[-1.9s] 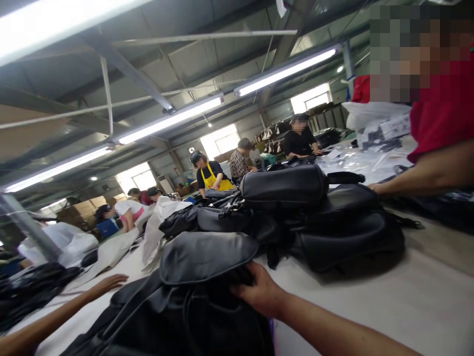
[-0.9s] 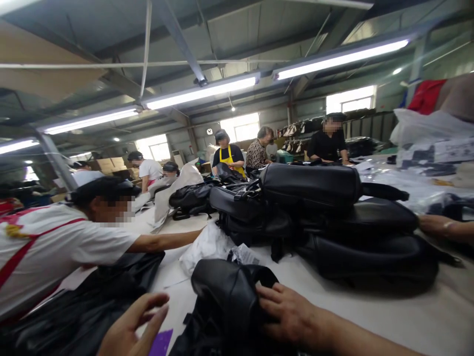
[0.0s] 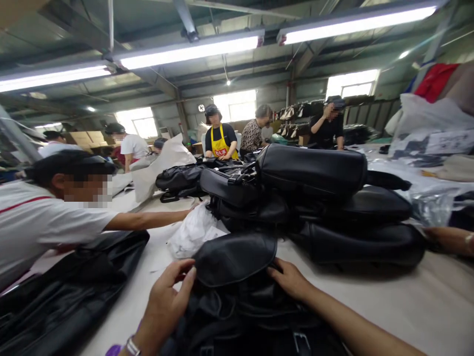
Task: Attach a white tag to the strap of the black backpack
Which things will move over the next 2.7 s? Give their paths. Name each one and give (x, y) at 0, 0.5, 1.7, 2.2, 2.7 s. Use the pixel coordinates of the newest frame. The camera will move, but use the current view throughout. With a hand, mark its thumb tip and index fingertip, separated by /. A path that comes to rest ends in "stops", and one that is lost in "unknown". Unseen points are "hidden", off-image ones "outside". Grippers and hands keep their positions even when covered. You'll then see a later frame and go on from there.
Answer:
black backpack with flap and buckled pockets: (241, 307) (222, 296) (235, 264) (238, 275) (241, 288)
left hand: (197, 274)/(198, 267) (217, 240)/(220, 238) unknown
right hand: (268, 270)/(262, 261) (267, 315)/(255, 308) (272, 275)/(265, 262) unknown

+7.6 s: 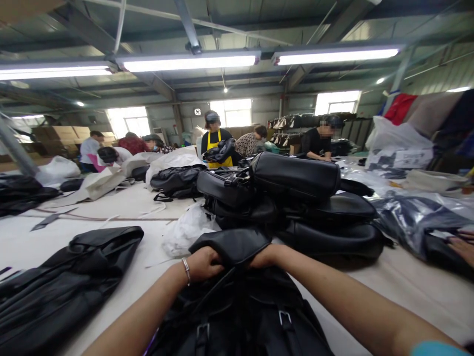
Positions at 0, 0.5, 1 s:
left hand: (222, 270)/(222, 271) (216, 290)/(218, 275) (202, 291)/(199, 273)

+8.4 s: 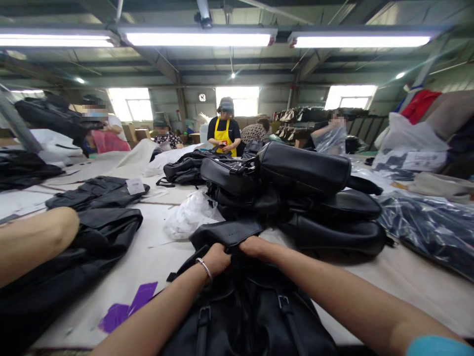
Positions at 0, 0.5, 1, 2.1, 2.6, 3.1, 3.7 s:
black backpack with flap and buckled pockets: (241, 302) (239, 298) (240, 294) (235, 290) (234, 287) (234, 284) (236, 278)
left hand: (241, 256)/(236, 260) (228, 253)/(227, 246) (222, 244)/(221, 242) (203, 256)/(196, 257) (196, 235)/(189, 244) (188, 244)/(184, 246) (192, 249)/(190, 255)
right hand: (233, 252)/(231, 248) (258, 268)/(249, 254) (262, 254)/(262, 259) unknown

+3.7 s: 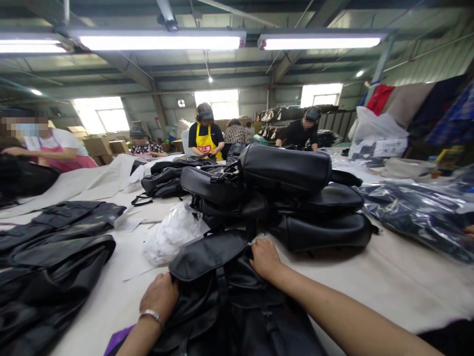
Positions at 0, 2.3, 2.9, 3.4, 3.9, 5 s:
black backpack with flap and buckled pockets: (230, 302) (206, 310) stops
left hand: (175, 277)/(174, 284) (129, 349)/outside (147, 316)/(140, 338) stops
right hand: (250, 259)/(253, 252) (302, 286)/(306, 288) (294, 279)/(295, 277) stops

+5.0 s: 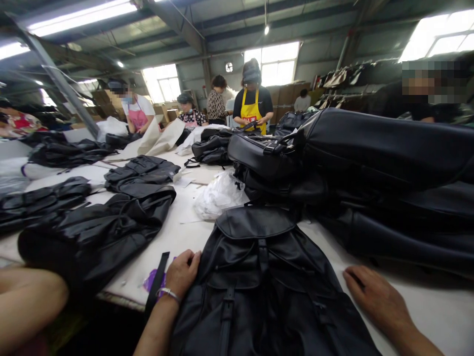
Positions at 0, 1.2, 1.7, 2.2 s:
black backpack with flap and buckled pockets: (265, 289) (269, 308) (265, 306) (274, 338)
left hand: (200, 253)/(195, 265) (201, 279)/(200, 272) unknown
right hand: (346, 276)/(347, 275) (317, 270)/(309, 269) (317, 287)/(308, 286) (318, 270)/(316, 279)

